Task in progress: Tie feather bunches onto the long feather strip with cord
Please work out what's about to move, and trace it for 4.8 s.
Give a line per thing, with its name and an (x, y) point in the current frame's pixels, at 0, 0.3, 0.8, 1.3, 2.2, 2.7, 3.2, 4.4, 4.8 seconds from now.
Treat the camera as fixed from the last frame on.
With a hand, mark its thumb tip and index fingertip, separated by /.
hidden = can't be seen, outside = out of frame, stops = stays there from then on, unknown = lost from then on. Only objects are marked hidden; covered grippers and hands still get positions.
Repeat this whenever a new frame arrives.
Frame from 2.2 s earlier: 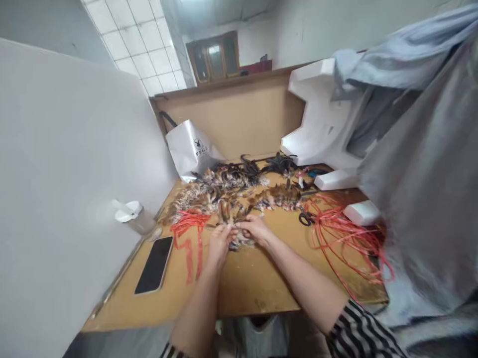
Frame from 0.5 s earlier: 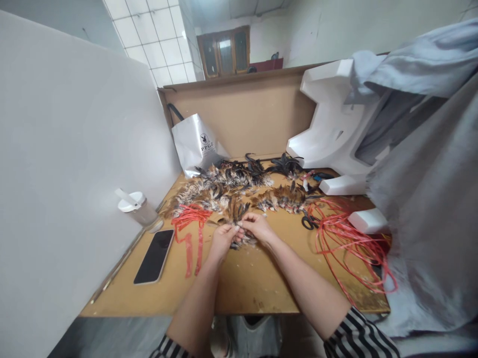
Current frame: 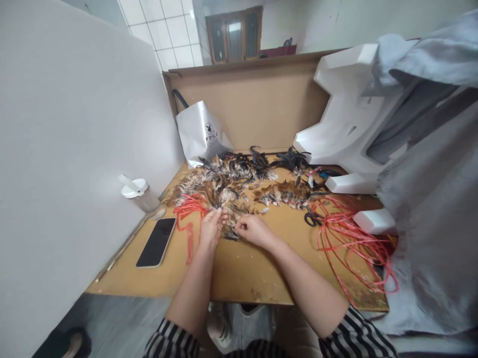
brown feather bunch: (217, 200) (217, 200) (217, 198) (234, 205) (234, 210) (232, 208) (233, 210) (229, 206) (233, 206)
left hand: (223, 211)/(223, 211) (223, 211)/(223, 211) (221, 211)/(221, 211) (233, 217)/(234, 218) (232, 219)/(234, 217) (232, 219)/(231, 218) (233, 224)/(235, 226) (233, 217)/(237, 217) (237, 217)/(239, 218)
right hand: (238, 229)/(237, 233) (238, 238)/(236, 237) (245, 216)/(246, 215) (247, 213)/(251, 211) (245, 215)/(246, 214) (245, 217)/(247, 214) (239, 214)/(240, 225) (237, 220)/(238, 219) (241, 215)/(243, 215)

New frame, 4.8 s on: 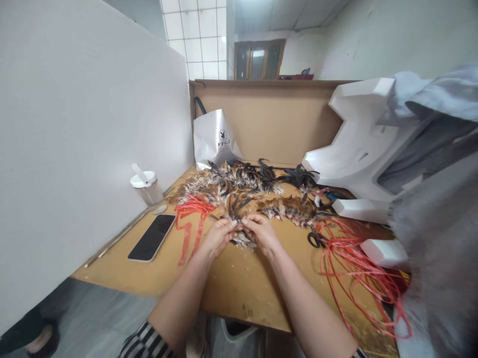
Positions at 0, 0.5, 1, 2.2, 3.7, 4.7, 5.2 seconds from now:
brown feather bunch: (236, 211) (240, 214) (239, 216) (218, 203) (222, 206) (236, 215) (238, 216)
left hand: (238, 223)/(240, 224) (240, 227)/(243, 228) (243, 228)/(243, 233) (225, 215)/(226, 213) (228, 217)/(228, 215) (238, 225)/(242, 227) (241, 227)/(242, 232)
right hand: (243, 220)/(245, 222) (242, 220)/(245, 222) (241, 221)/(244, 223) (236, 235)/(236, 235) (253, 236)/(250, 238) (240, 222)/(244, 224) (240, 222)/(246, 224)

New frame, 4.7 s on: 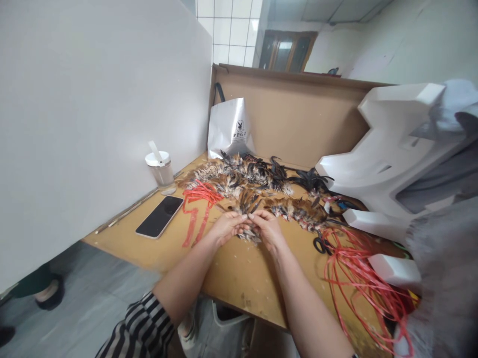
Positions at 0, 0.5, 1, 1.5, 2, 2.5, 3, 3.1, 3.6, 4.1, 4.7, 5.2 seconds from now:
brown feather bunch: (246, 207) (248, 208) (247, 205) (236, 197) (242, 201) (247, 209) (255, 223) (257, 223) (248, 208) (248, 209) (248, 208) (235, 196)
left hand: (247, 217)/(250, 220) (250, 219)/(250, 225) (247, 216)/(250, 221) (239, 209)/(241, 211) (244, 214)/(246, 214) (248, 219)/(249, 224) (253, 234)/(253, 240) (254, 235)/(253, 241) (247, 217)/(249, 220) (250, 220)/(252, 224) (251, 221)/(252, 226) (240, 208)/(241, 210)
right hand: (250, 215)/(253, 217) (250, 215)/(255, 217) (253, 213)/(254, 215) (244, 228)/(240, 224) (263, 210)/(265, 213) (265, 209)/(264, 209) (262, 235)/(259, 238) (261, 239)/(258, 241) (259, 217)/(262, 219) (252, 214)/(254, 219) (250, 216)/(252, 217) (259, 216)/(260, 218)

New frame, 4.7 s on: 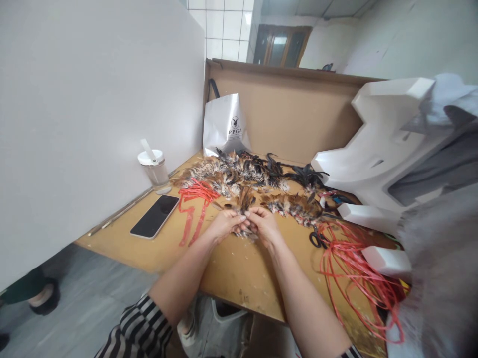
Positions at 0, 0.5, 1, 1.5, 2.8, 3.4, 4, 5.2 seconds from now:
brown feather bunch: (244, 205) (231, 194) (231, 195) (240, 201) (241, 204) (244, 205) (247, 210) (248, 206)
left hand: (247, 218)/(248, 223) (236, 206)/(237, 208) (236, 207)/(237, 207) (242, 213)/(244, 214) (244, 215)/(245, 217) (248, 218)/(247, 224) (249, 225)/(247, 232) (250, 221)/(249, 228)
right hand: (246, 213)/(249, 214) (256, 213)/(256, 215) (251, 218)/(251, 222) (254, 210)/(258, 214) (245, 214)/(249, 215) (247, 215)/(251, 216) (245, 224)/(246, 226) (245, 214)/(250, 222)

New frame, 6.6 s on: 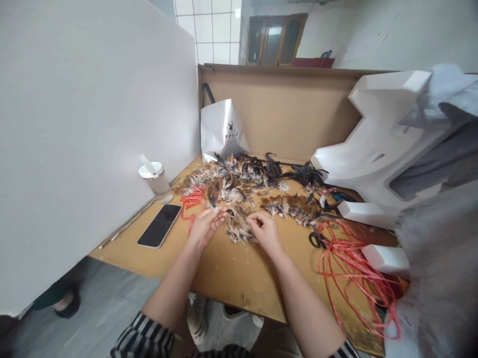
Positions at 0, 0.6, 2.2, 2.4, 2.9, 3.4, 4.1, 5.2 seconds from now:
brown feather bunch: (217, 196) (219, 207) (224, 211) (225, 211) (232, 217) (234, 217) (233, 217) (214, 208)
left hand: (220, 211)/(223, 210) (222, 220)/(225, 219) (225, 222)/(228, 222) (226, 223)/(229, 223) (233, 229)/(237, 231) (234, 229)/(236, 234) (234, 230)/(235, 234) (220, 219)/(222, 217)
right hand: (249, 220)/(247, 223) (248, 235)/(248, 236) (254, 246)/(255, 249) (256, 217)/(257, 218) (239, 223)/(242, 224) (235, 224)/(238, 227) (234, 224)/(237, 227) (238, 230)/(238, 233)

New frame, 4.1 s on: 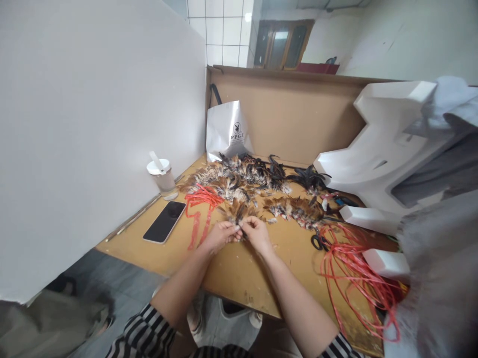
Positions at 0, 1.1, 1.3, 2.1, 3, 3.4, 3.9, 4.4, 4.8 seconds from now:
brown feather bunch: (239, 216) (220, 206) (224, 206) (236, 211) stops
left hand: (240, 228)/(240, 232) (226, 217)/(227, 216) (227, 218)/(230, 218) (237, 223)/(239, 226) (237, 223)/(239, 228) (239, 226)/(241, 230) stops

